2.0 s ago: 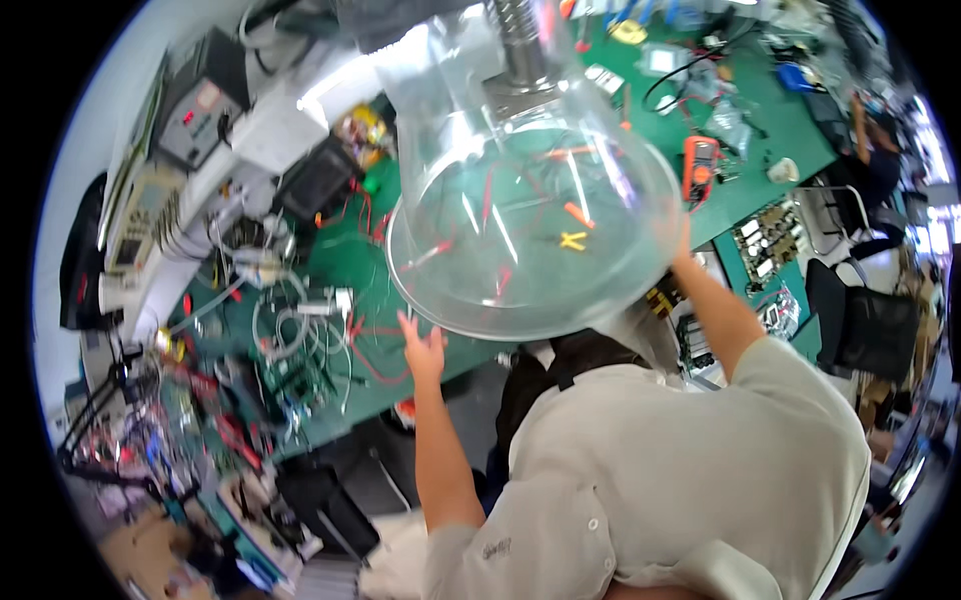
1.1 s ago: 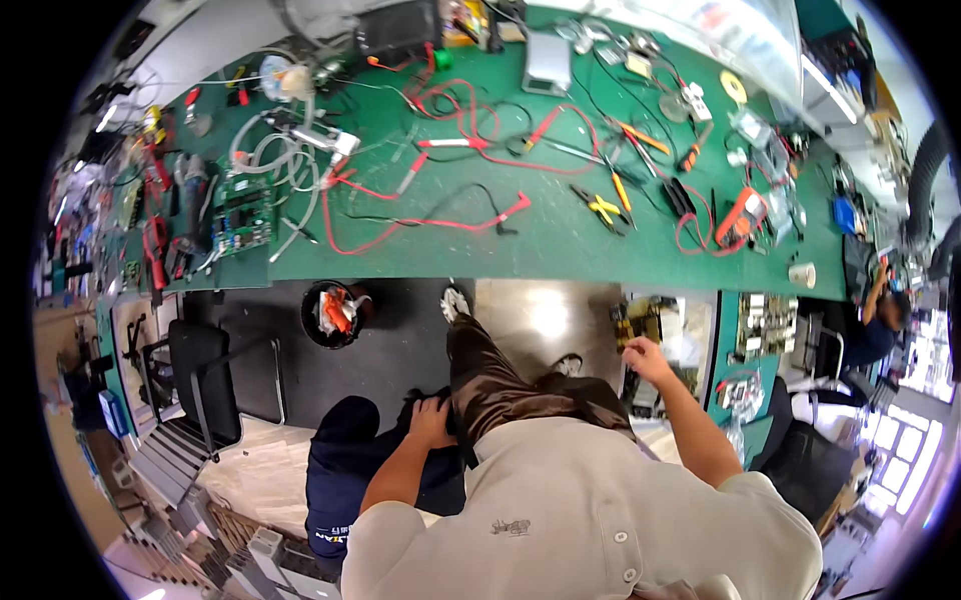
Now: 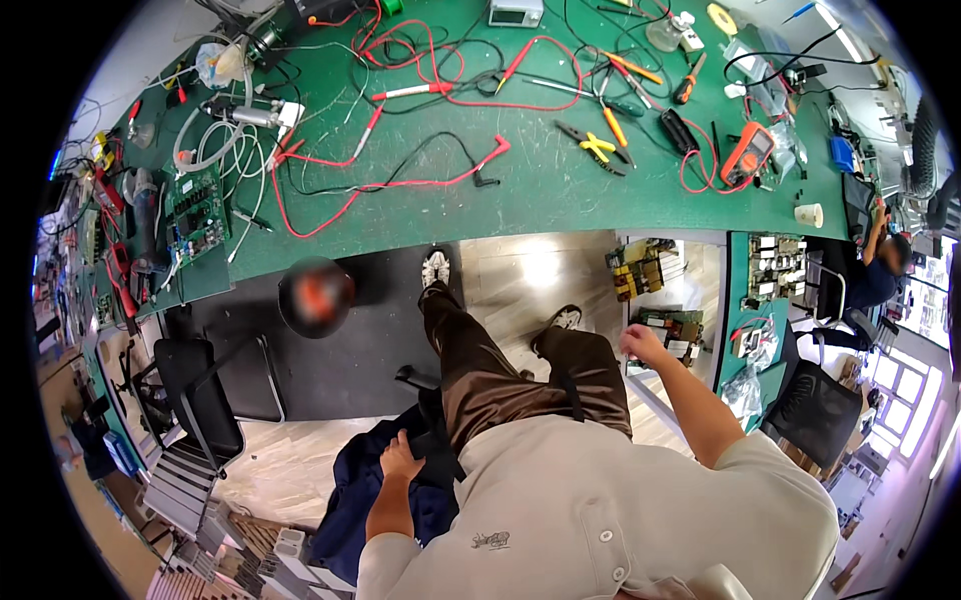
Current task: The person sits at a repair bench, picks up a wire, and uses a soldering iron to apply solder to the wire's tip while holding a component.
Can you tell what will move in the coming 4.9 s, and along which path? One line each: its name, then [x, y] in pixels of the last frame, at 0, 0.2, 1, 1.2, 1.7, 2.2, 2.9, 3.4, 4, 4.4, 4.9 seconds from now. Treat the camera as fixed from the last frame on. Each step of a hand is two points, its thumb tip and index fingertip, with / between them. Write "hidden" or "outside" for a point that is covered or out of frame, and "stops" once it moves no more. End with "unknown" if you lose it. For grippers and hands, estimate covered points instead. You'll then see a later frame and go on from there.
black office chair with a navy jacket on its back: [428, 450] [423, 441] [489, 407] [462, 265] stops
left hand: [423, 459]/[403, 431] [412, 471]/[390, 449] [392, 466]/[371, 454] [397, 452]/[372, 432] [447, 397]/[447, 386] [448, 382]/[450, 372] [266, 259]/[260, 246] [241, 222]/[246, 207] [262, 215]/[261, 201] [272, 215]/[266, 199] [429, 225]/[434, 215]
right hand: [621, 338]/[620, 340] [587, 328]/[586, 329] [535, 318]/[535, 318] [544, 349]/[545, 348] [563, 346]/[562, 346] [547, 308]/[546, 306] [549, 258]/[546, 256] [547, 204]/[541, 201] [543, 211]/[540, 213] [507, 202]/[504, 195] [468, 215]/[464, 208]

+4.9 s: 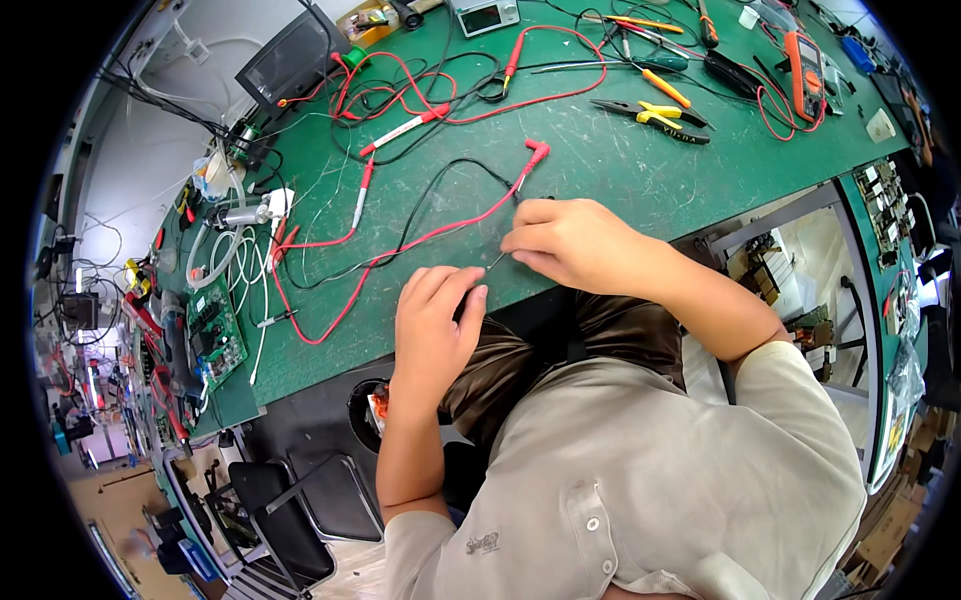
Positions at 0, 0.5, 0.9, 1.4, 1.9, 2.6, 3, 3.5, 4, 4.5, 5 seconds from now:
small thin metal pin: [495, 261] [493, 269] [498, 268] hidden hidden [513, 241] [511, 244] [511, 250] [513, 254] [515, 252] [521, 239]
left hand: [475, 291]/[477, 273] [482, 286]/[481, 267] [487, 275]/[483, 268] [485, 278]/[482, 267] [490, 266]/[488, 256] [508, 250]/[506, 245] [504, 252]/[505, 248] [504, 255]/[501, 252] [503, 258]/[500, 254] [506, 256]/[502, 248] [500, 268]/[499, 250]
right hand: [524, 259]/[516, 252] [523, 295]/[509, 263] [531, 305]/[512, 275] [516, 277]/[510, 265] [513, 262]/[520, 257] [526, 247]/[527, 240] [525, 254]/[524, 245] [528, 255]/[526, 250] [530, 257]/[529, 254] [529, 254]/[531, 253] [533, 242]/[534, 244]

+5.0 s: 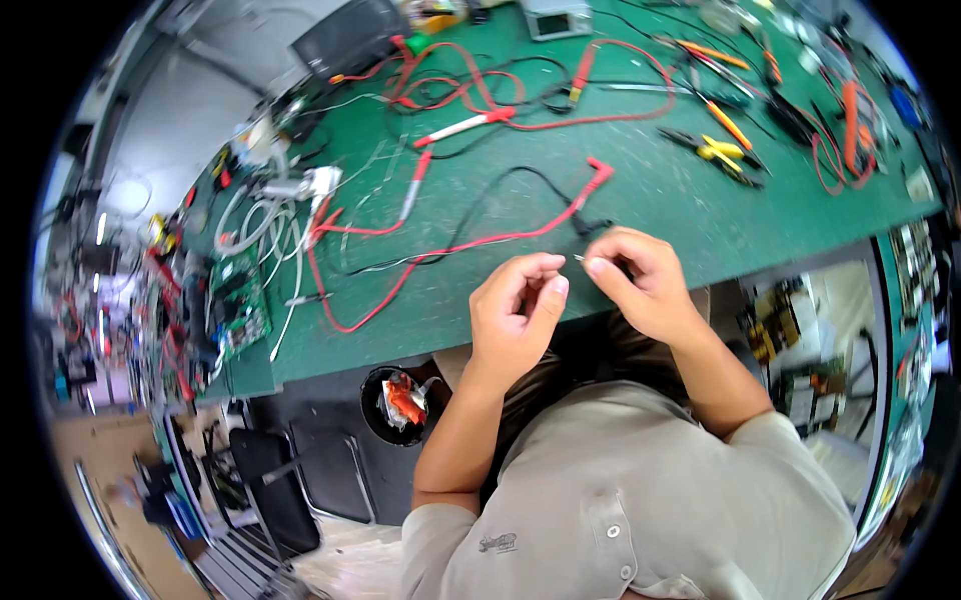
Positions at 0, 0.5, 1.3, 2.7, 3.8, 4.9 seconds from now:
small thin metal pin: [581, 259] [590, 250] [620, 242] [601, 265] [601, 264] [596, 273]
black and grey multimeter probe with black lead: [306, 298] [316, 295] [520, 234] [562, 282] [570, 277] [562, 292]
left hand: [553, 283]/[555, 265] [317, 299]/[318, 283] [522, 240]/[540, 219] [575, 277]/[576, 261] [583, 272]/[576, 263] [581, 284]/[578, 270]
right hand: [591, 262]/[590, 265] [596, 256]/[596, 261] [632, 248]/[628, 240] [613, 271]/[618, 265] [613, 270]/[617, 262] [610, 282]/[614, 277]

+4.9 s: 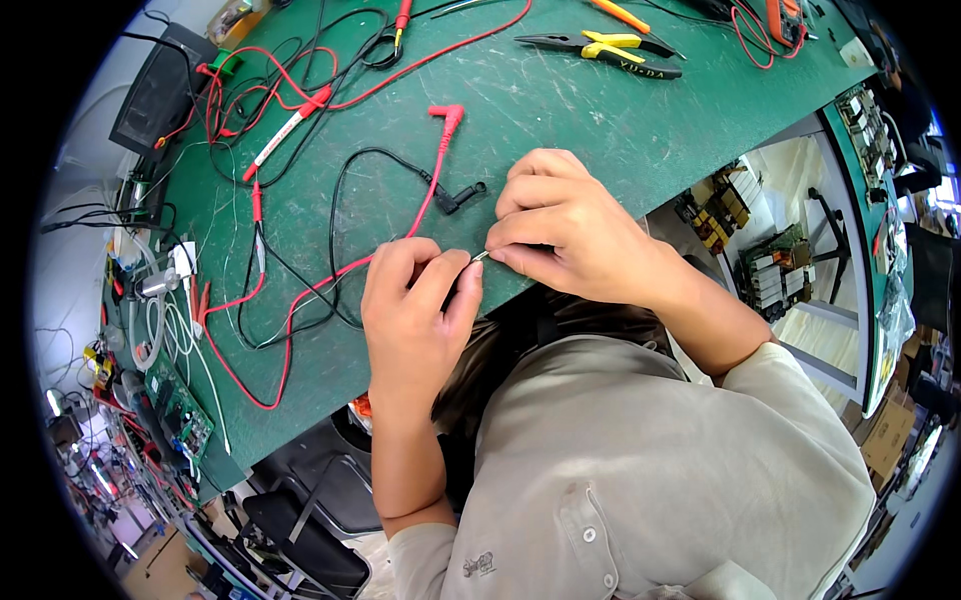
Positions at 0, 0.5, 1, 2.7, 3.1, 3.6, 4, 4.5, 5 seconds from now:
black and grey multimeter probe with black lead: [451, 291] [450, 299] [455, 301] [438, 269] [435, 275] [436, 264] [422, 282] stops
black-handled soldering iron: hidden hidden hidden outside outside outside outside [257, 35] outside
left hand: [471, 270]/[459, 259] [455, 285]/[462, 257] [465, 284]/[465, 258] [456, 278]/[450, 249] [457, 282]/[446, 257] [444, 273]/[428, 253] [439, 310]/[419, 298] [444, 44]/[257, 14] outside
right hand: [505, 257]/[506, 250] [506, 255]/[505, 246] [506, 256]/[506, 247] outside outside outside outside outside/[474, 10] [451, 99]/[414, 23]

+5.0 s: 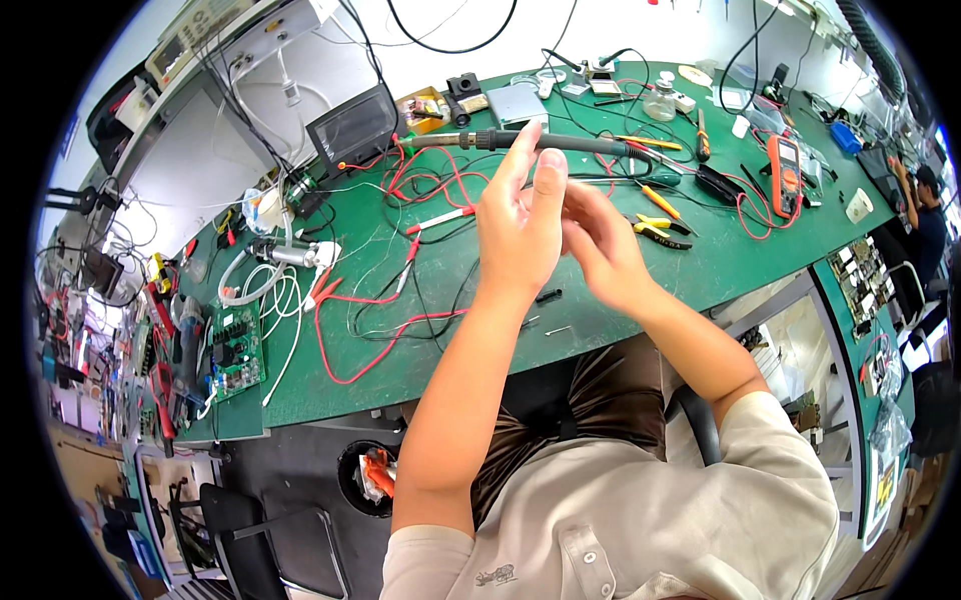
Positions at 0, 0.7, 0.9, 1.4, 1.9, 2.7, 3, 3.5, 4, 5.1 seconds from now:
black and grey multimeter probe with black lead: [526, 325] [526, 325] [526, 325] [526, 325] [526, 325] [526, 325] [526, 325] [526, 325] [495, 338] [486, 341]
black-handled soldering iron: [518, 141] [524, 99] [504, 85] [495, 85] [485, 80] [496, 82] [485, 99] [599, 171] [637, 263] [620, 246]
left hand: [554, 153]/[529, 131] [502, 161]/[517, 147] [428, 224]/[437, 216] [428, 258]/[427, 250] [420, 255]/[419, 248] [414, 250]/[413, 245] [399, 242]/[401, 239] [478, 356]/[480, 330] [483, 353]/[484, 335] [416, 339]/[416, 325]
right hand: [561, 232]/[555, 190] [529, 97]/[518, 96] [494, 84]/[492, 84] [479, 91]/[485, 88] [478, 76]/[489, 91] [486, 76]/[497, 90] [494, 89]/[491, 99] [655, 163]/[612, 159] [651, 262]/[644, 252] [642, 242]/[637, 239]

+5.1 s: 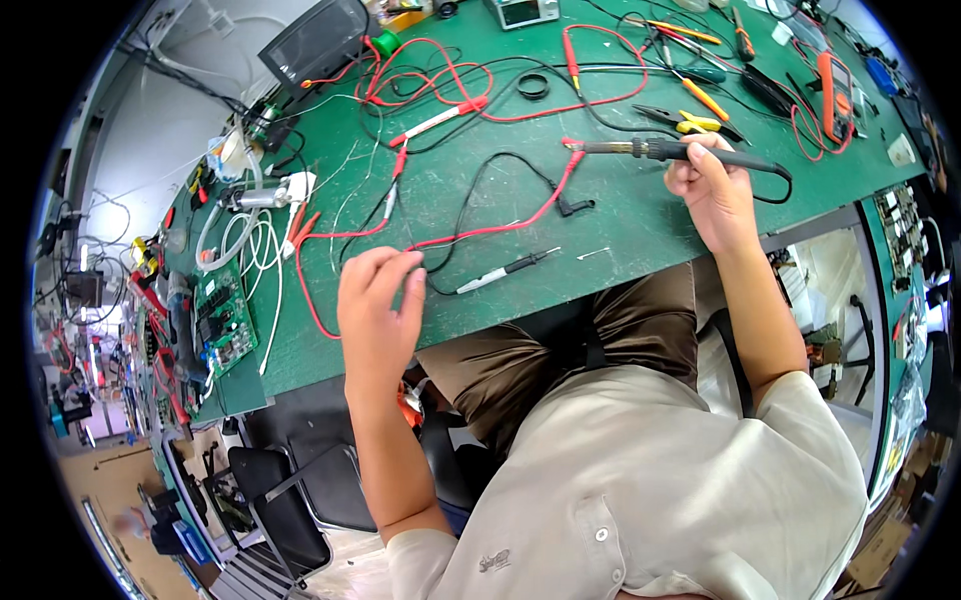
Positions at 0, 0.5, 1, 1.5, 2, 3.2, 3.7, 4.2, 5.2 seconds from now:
black-handled soldering iron: [668, 150] [674, 157] [673, 181] [669, 217] [669, 219] [661, 216] [658, 221] stops
thin silver solder wire: [438, 240] [490, 238] [485, 240] [522, 246] [522, 240] [526, 229] stops
left hand: [415, 275]/[413, 258] [461, 251]/[463, 237] [451, 261]/[454, 252] [471, 256]/[477, 243] [473, 262]/[479, 253] [491, 259]/[490, 253] [494, 255]/[491, 248] stops
right hand: [694, 147]/[687, 143] [696, 153]/[688, 149] [694, 174]/[685, 174] [679, 202]/[680, 206] [683, 207]/[686, 212] [680, 204]/[677, 210] [678, 209]/[676, 210] [676, 211]/[674, 211] [671, 212]/[670, 212]

